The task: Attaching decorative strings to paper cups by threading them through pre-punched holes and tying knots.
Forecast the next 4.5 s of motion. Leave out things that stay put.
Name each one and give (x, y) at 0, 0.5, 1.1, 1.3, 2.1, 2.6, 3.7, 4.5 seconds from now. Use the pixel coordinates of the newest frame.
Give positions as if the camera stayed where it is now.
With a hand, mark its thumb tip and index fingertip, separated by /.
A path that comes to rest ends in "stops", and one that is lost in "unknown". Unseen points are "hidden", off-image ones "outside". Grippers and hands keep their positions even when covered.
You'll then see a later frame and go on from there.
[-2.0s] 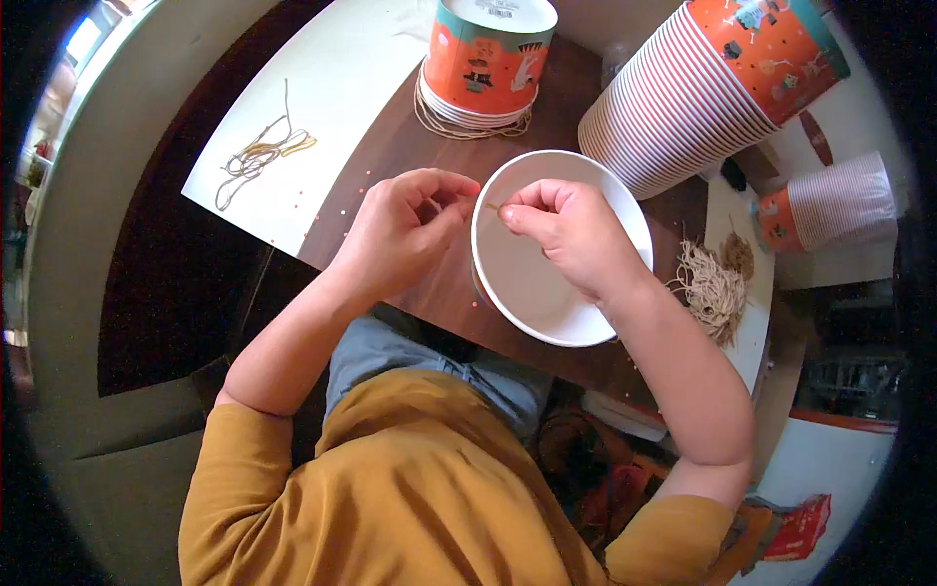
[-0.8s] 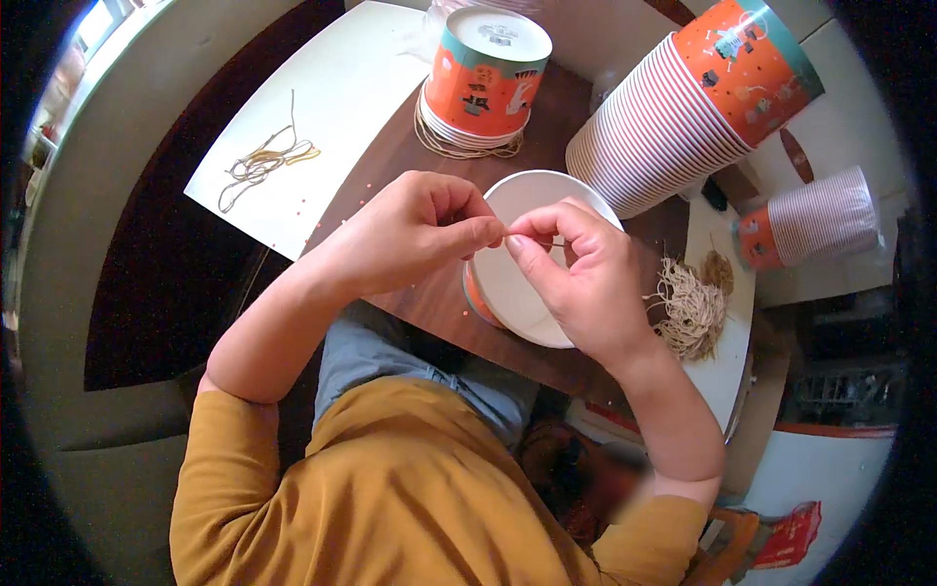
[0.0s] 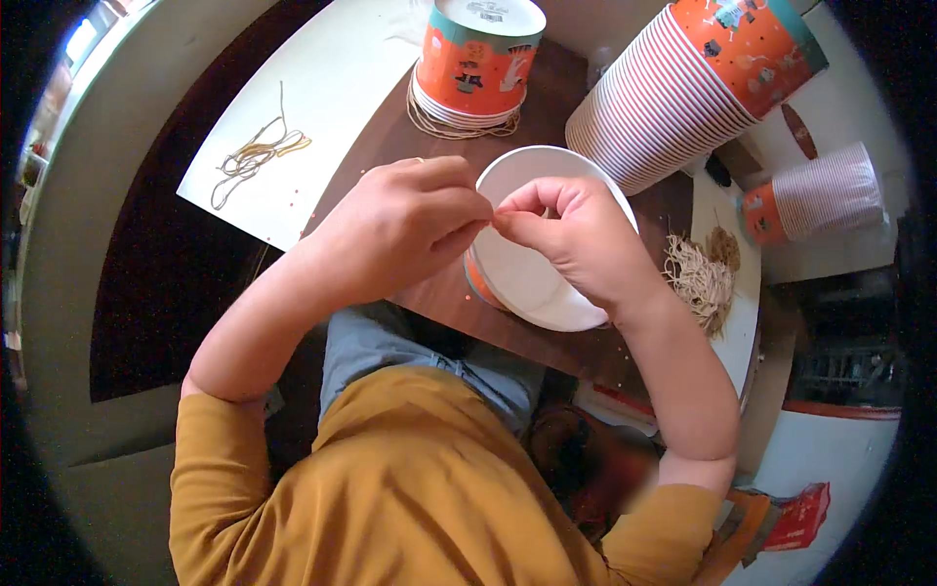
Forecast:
orange Halloween paper cup: (545, 256) (544, 253) (545, 254) (545, 254) (553, 218) (573, 207) (583, 244) (574, 258)
piece of beige string: (493, 217) (487, 206) (480, 196) (480, 197) (481, 272) (537, 243) (558, 289) (523, 256)
left hand: (471, 217)/(478, 205) (457, 198)/(467, 185) (458, 203)/(468, 188) (465, 205)/(469, 194) (468, 269)/(468, 283) (511, 284)/(524, 263) (524, 294)/(527, 278) (512, 251)/(510, 251)

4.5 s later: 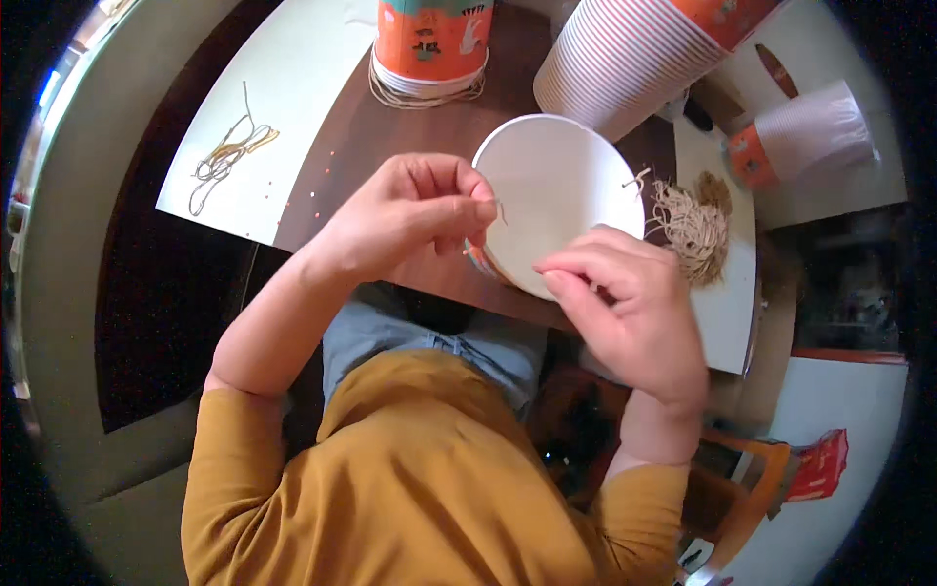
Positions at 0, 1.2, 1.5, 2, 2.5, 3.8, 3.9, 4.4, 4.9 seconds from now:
orange Halloween paper cup: (553, 208) (548, 200) (544, 197) (546, 208) (492, 156) (450, 140) (451, 139) (446, 133) (434, 136)
piece of beige string: (501, 214) (490, 200) (492, 221) (493, 264) (468, 221) (445, 199) (446, 199) (440, 197) (430, 203)
left hand: (489, 210)/(487, 211) (479, 217)/(475, 211) (464, 238)/(461, 226) (476, 255)/(468, 244) (459, 237)/(452, 230) (433, 237)/(429, 217) (437, 239)/(432, 218) (421, 233)/(423, 223) (414, 226)/(411, 214)
right hand: (559, 273)/(556, 265) (491, 233)/(486, 224) (510, 245)/(526, 242) (503, 284)/(514, 274) (495, 250)/(504, 240) (459, 217)/(445, 209) (459, 219)/(446, 209) (459, 208)/(441, 204) (470, 215)/(452, 212)

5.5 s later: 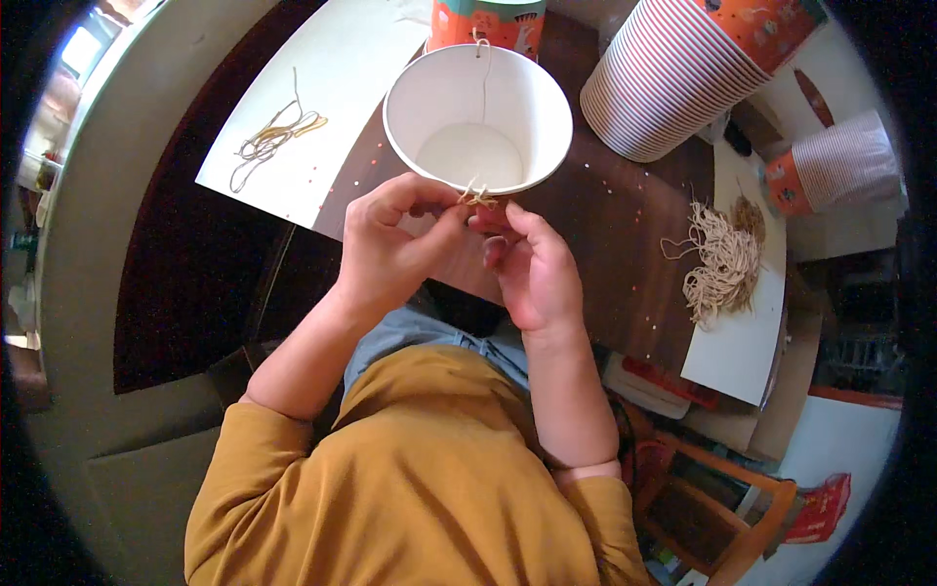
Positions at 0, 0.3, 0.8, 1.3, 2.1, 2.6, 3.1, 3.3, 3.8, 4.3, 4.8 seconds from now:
piece of beige string: (476, 190) (463, 180) (465, 178) (469, 174) (465, 173) stops
right hand: (510, 205)/(487, 200) (494, 194)/(472, 195) (489, 204)/(470, 192) (513, 206)/(499, 201) (495, 216)/(488, 212) (490, 225)/(497, 216) (484, 232)/(498, 224) (485, 229)/(484, 224) (495, 196)/(477, 190) (478, 190)/(461, 185) (480, 204)/(468, 195)

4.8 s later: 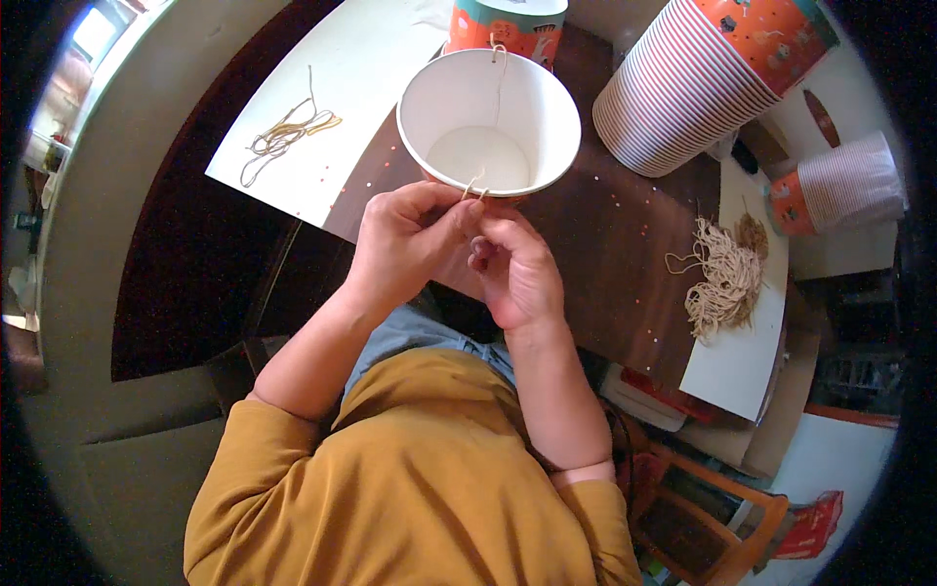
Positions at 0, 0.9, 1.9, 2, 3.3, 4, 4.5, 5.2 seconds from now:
orange Halloween paper cup: (488, 129) (486, 125) (487, 126) (487, 125) (476, 130) (479, 134) (506, 149) (514, 127)
piece of beige string: (479, 174) (472, 170) (464, 169) (464, 169) (464, 169) (493, 143) (466, 183) (471, 233)
left hand: (475, 209)/(470, 204) (468, 205)/(471, 199) (459, 200)/(468, 196) (462, 201)/(469, 195) (462, 205)/(458, 201) (483, 198)/(473, 202) (438, 137)/(453, 148) (398, 260)/(412, 234)
right hand: (492, 212)/(481, 202) (487, 199)/(471, 191) (498, 206)/(486, 204) (498, 206)/(485, 205) (497, 232)/(531, 206) (475, 221)/(490, 212) (480, 227)/(488, 220) (596, 111)/(604, 99)

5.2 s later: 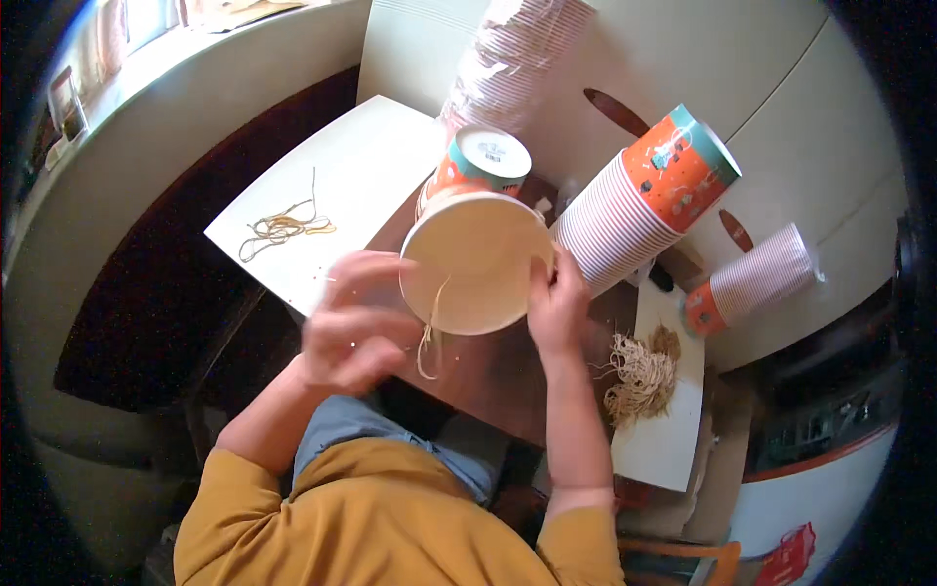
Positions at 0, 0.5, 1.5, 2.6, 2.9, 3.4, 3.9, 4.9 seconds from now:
orange Halloween paper cup: (476, 264) (497, 110) (478, 183) stops
orange Halloween paper cup: (679, 168) (679, 168) (676, 161) (697, 268) (518, 311) (513, 318) stops
piece of beige string: (430, 340) (485, 205) (463, 234) hidden hidden hidden hidden hidden
piece of beige string: hidden hidden hidden hidden hidden (596, 342) (613, 291) (536, 310)
left hand: (407, 345)/(413, 331) (438, 161)/(426, 85) (447, 209)/(423, 152) (618, 231)/(603, 209) (464, 266)/(500, 237) (490, 272)/(501, 240) (565, 329)/(576, 301) (525, 319)/(522, 316)
right hand: (534, 254)/(541, 243) (550, 164)/(565, 113) (626, 177)/(665, 157) (740, 345)/(737, 328) (578, 385)/(586, 378) (604, 347)/(604, 348) (639, 296)/(632, 294) (541, 319)/(546, 306)

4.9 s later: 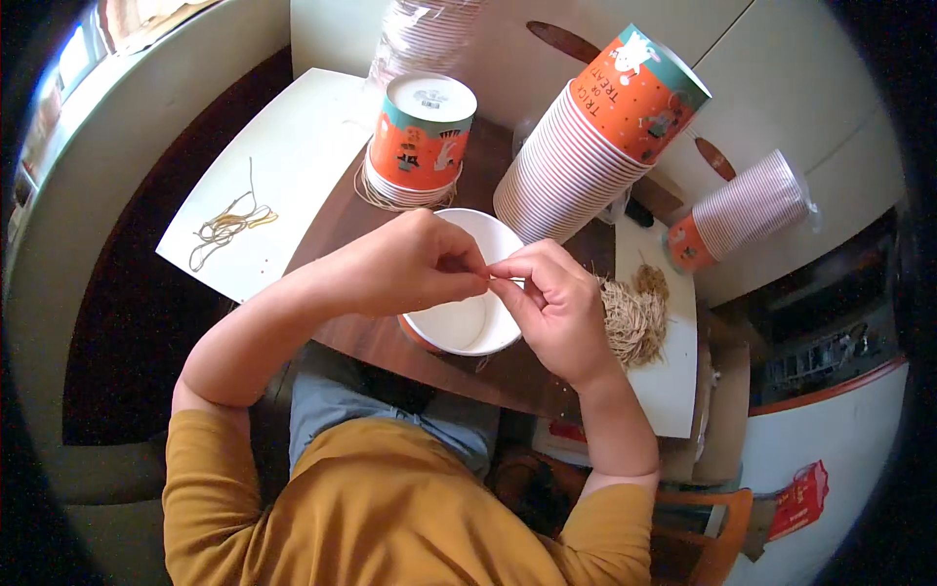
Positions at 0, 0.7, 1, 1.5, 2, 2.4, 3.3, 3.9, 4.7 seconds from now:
orange Halloween paper cup: (461, 293) (461, 293) (461, 293) (461, 293) (461, 293) (477, 312) (493, 291) (482, 256) (486, 264)
piece of beige string: (489, 275) (488, 295) (469, 351) (457, 239) (446, 262) (444, 262) (446, 274) (465, 313) (462, 366)
left hand: (477, 288)/(475, 284) (479, 300)/(474, 307) (457, 359)/(454, 350) (426, 243)/(428, 212) (423, 248)/(430, 247) (426, 252)/(432, 250) (430, 278)/(427, 271) (426, 321)/(428, 321) (441, 344)/(458, 332)
right hand: (495, 285)/(499, 269) (497, 303)/(502, 293) (479, 355)/(484, 343) (457, 241)/(455, 246) (447, 261)/(444, 270) (447, 260)/(445, 273) (450, 280)/(457, 275) (477, 324)/(488, 309) (488, 348)/(497, 334)

